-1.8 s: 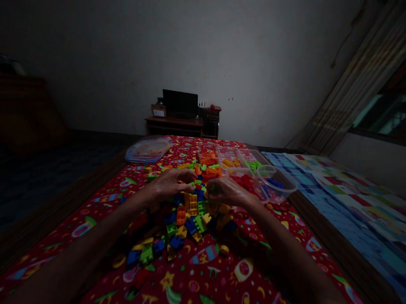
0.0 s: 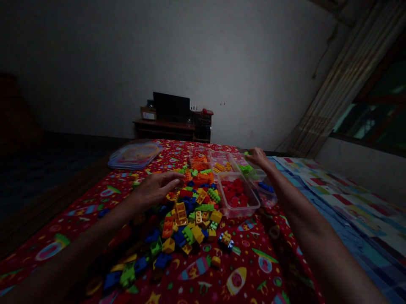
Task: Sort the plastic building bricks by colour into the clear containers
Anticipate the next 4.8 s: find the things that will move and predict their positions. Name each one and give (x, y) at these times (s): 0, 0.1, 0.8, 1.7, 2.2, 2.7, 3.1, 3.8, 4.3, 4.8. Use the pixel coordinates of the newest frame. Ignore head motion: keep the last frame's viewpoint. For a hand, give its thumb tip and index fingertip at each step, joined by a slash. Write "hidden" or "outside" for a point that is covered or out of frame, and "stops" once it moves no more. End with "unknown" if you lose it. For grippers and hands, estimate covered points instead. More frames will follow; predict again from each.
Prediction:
left hand: (185, 182)/(186, 181) (184, 181)/(185, 181) (180, 180)/(182, 181) (169, 193)/(172, 179) (157, 190)/(160, 190) (155, 198)/(162, 195) (169, 187)/(173, 179) (175, 198)/(183, 187) (176, 199)/(183, 189) (184, 201)/(188, 180)
right hand: (247, 156)/(248, 155) (246, 156)/(248, 154) (247, 164)/(245, 162) (205, 196)/(197, 191) (213, 195)/(205, 192) (212, 195)/(204, 191) (198, 196)/(193, 187) (206, 208)/(193, 194) (202, 216)/(187, 202) (199, 194)/(190, 180)

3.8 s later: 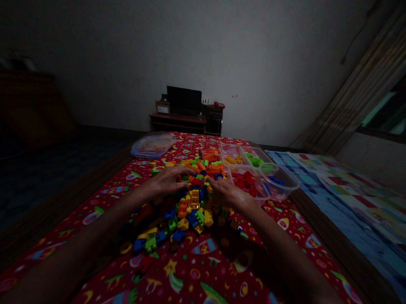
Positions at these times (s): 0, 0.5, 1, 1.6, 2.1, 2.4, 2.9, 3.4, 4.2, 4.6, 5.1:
small green brick: hidden hidden (216, 176) (206, 177) (251, 144) (254, 155) hidden hidden hidden hidden hidden
left hand: (188, 184)/(195, 175) (189, 185)/(195, 176) (196, 187)/(200, 169) (201, 177)/(201, 167) (181, 160)/(182, 158) (180, 161)/(182, 160) (179, 161)/(181, 160) (182, 180)/(189, 174) (192, 187)/(198, 188) (193, 181)/(198, 173) (194, 179)/(197, 168)
right hand: (216, 195)/(204, 182) (212, 202)/(199, 189) (210, 182)/(202, 167) (204, 184)/(199, 179) (249, 146)/(248, 144) (254, 150)/(254, 148) (220, 155)/(216, 155) (205, 185)/(197, 186) (207, 190)/(204, 183) (211, 184)/(204, 181) (207, 183)/(202, 176)

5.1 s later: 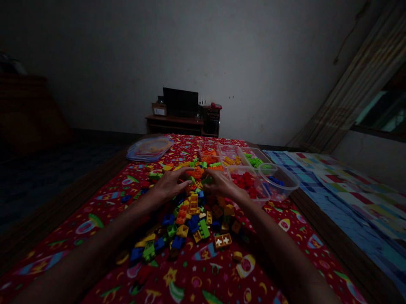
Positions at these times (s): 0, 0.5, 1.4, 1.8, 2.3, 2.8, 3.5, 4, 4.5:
small green brick: (208, 180) (198, 180) hidden hidden hidden hidden hidden hidden hidden
left hand: (193, 182)/(196, 171) (197, 179)/(196, 172) (182, 169)/(186, 168) (180, 172)/(184, 171) (170, 190)/(178, 189) (178, 182)/(184, 177) (184, 177)/(185, 166) (187, 179)/(187, 167) (182, 170)/(181, 167)
right hand: (206, 186)/(201, 178) (199, 185)/(192, 176) unknown

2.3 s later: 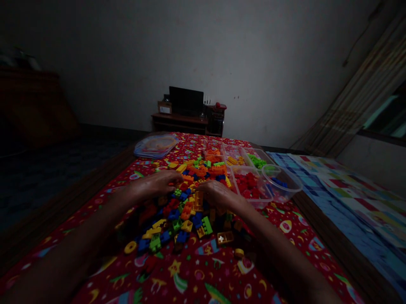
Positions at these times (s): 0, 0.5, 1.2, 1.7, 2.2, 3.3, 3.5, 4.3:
left hand: (176, 187)/(183, 186) (183, 179)/(188, 174) (190, 174)/(190, 164) (192, 177)/(192, 165) (188, 168)/(187, 165) (175, 164)/(179, 163) (177, 166)/(181, 166) (183, 176)/(188, 171)
right hand: (207, 195)/(199, 198) (213, 181)/(206, 177) (218, 172)/(215, 168) (201, 175)/(199, 172) (205, 179)/(202, 174) (204, 171)/(199, 164) (214, 171)/(211, 167) unknown

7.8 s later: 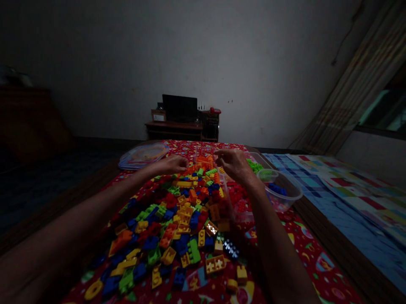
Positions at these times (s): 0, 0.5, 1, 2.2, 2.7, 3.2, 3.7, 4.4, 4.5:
long green brick: hidden hidden hidden (177, 180) (223, 160) (248, 164) hidden hidden hidden
left hand: (186, 171)/(184, 173) (202, 146)/(200, 150) unknown
right hand: (221, 159)/(211, 156) (229, 156)/(221, 152) (228, 155)/(220, 153) (180, 188)/(182, 180) (222, 164)/(227, 168) (252, 161)/(253, 160) (192, 189)/(187, 186) (185, 181)/(183, 172) (184, 181)/(183, 171)

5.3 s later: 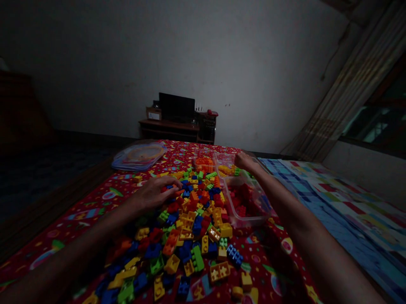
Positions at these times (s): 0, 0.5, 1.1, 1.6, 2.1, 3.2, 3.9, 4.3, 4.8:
long yellow brick: hidden hidden hidden hidden hidden hidden (182, 182) (196, 196) (200, 187)
left hand: (179, 189)/(181, 190) (184, 192)/(183, 194) (182, 191)/(181, 193) (172, 187)/(173, 188) unknown

